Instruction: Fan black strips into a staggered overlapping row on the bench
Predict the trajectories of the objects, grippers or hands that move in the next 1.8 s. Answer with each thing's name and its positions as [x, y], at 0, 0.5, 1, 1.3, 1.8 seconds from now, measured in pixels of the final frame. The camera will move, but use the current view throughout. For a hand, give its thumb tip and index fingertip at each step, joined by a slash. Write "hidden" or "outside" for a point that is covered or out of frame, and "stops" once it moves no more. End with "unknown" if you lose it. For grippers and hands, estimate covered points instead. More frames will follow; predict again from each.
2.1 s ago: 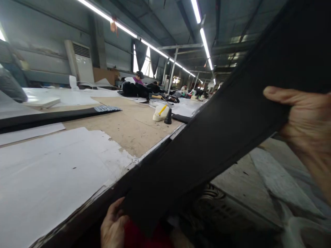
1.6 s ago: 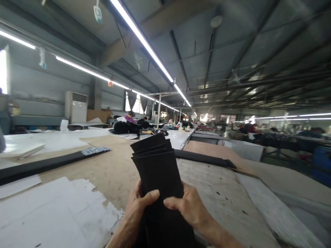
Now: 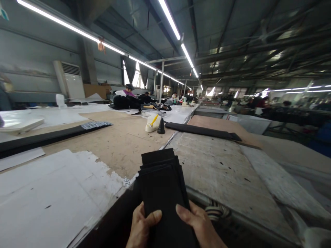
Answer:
stack of black fabric strips: [165, 207] [153, 215] [152, 232] [152, 233] [151, 221]
left hand: [162, 211]/[160, 199] [146, 217]/[141, 197] [140, 224]/[137, 201] [139, 224]/[133, 201] [141, 215]/[134, 197]
right hand: [178, 204]/[169, 198] [167, 198]/[171, 211] unknown

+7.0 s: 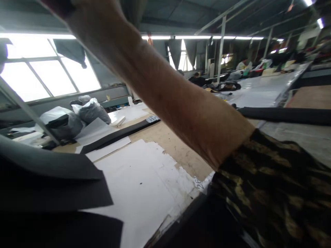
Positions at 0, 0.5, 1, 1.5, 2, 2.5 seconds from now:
stack of black fabric strips: hidden [137, 203] [152, 187] [154, 186] [151, 190] [144, 197]

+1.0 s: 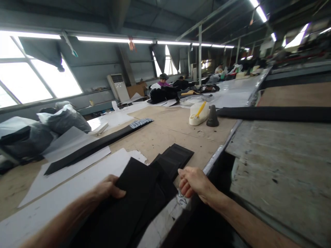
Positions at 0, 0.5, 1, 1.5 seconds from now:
stack of black fabric strips: [127, 210] [129, 209] [124, 215] [114, 226]
left hand: [124, 182]/[123, 181] [130, 194]/[135, 185] [123, 238]/[113, 186] outside/[112, 202]
right hand: [178, 170]/[179, 181] [167, 176]/[175, 180] [159, 185]/[159, 164] [153, 202]/[143, 195]

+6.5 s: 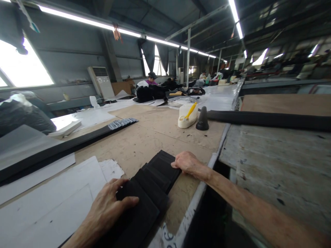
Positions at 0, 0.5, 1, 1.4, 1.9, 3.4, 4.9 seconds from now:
stack of black fabric strips: [137, 210] [137, 213] [134, 214] [141, 206] [143, 205] [136, 217] [139, 204]
left hand: [134, 194]/[128, 180] [136, 194]/[132, 183] [137, 193]/[133, 183] [145, 183]/[141, 176] [148, 182]/[143, 174] [151, 193]/[160, 179] [146, 222]/[136, 174]
right hand: [170, 164]/[174, 164] [169, 164]/[171, 163] [162, 180]/[168, 178] [166, 167]/[175, 167] [171, 168]/[175, 168] [170, 179]/[169, 174] [173, 172]/[174, 168]

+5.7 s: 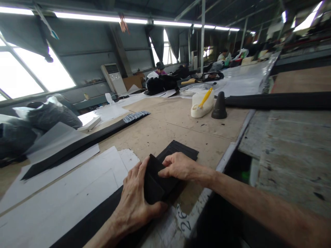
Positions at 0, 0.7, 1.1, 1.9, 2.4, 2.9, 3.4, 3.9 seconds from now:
stack of black fabric strips: [145, 189] [150, 188] [153, 186] [155, 184] [156, 181] [154, 185] [152, 186] [151, 186]
left hand: [160, 200]/[149, 157] [163, 204]/[152, 162] [163, 205]/[153, 163] [166, 199]/[156, 160] [174, 195]/[162, 157] [175, 195]/[162, 157] [174, 193]/[158, 156] [176, 194]/[156, 153]
right hand: [159, 175]/[162, 173] [164, 167]/[167, 167] [172, 167]/[177, 169] [175, 167]/[180, 169] [177, 160]/[178, 165] [179, 160]/[179, 158] [177, 163]/[178, 165] [174, 164]/[174, 165]

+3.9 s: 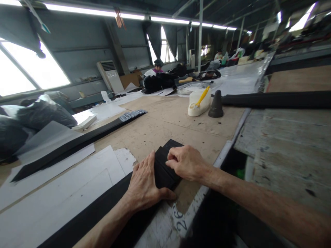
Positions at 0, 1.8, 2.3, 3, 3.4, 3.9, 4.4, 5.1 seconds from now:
stack of black fabric strips: [147, 186] [139, 195] [142, 193] [142, 194] [143, 193] [151, 190] [149, 185] [149, 184]
left hand: [172, 194]/[152, 152] [148, 205]/[143, 164] [151, 208]/[146, 165] [152, 209]/[148, 168] [160, 205]/[147, 167] [155, 210]/[147, 171] [154, 207]/[147, 167] [156, 209]/[141, 165]
right hand: [170, 163]/[170, 164] [171, 169]/[172, 171] [170, 169]/[172, 169] [164, 165]/[171, 168] [173, 166]/[174, 167] [187, 152]/[189, 150] [185, 148]/[191, 158] [189, 150]/[195, 163]

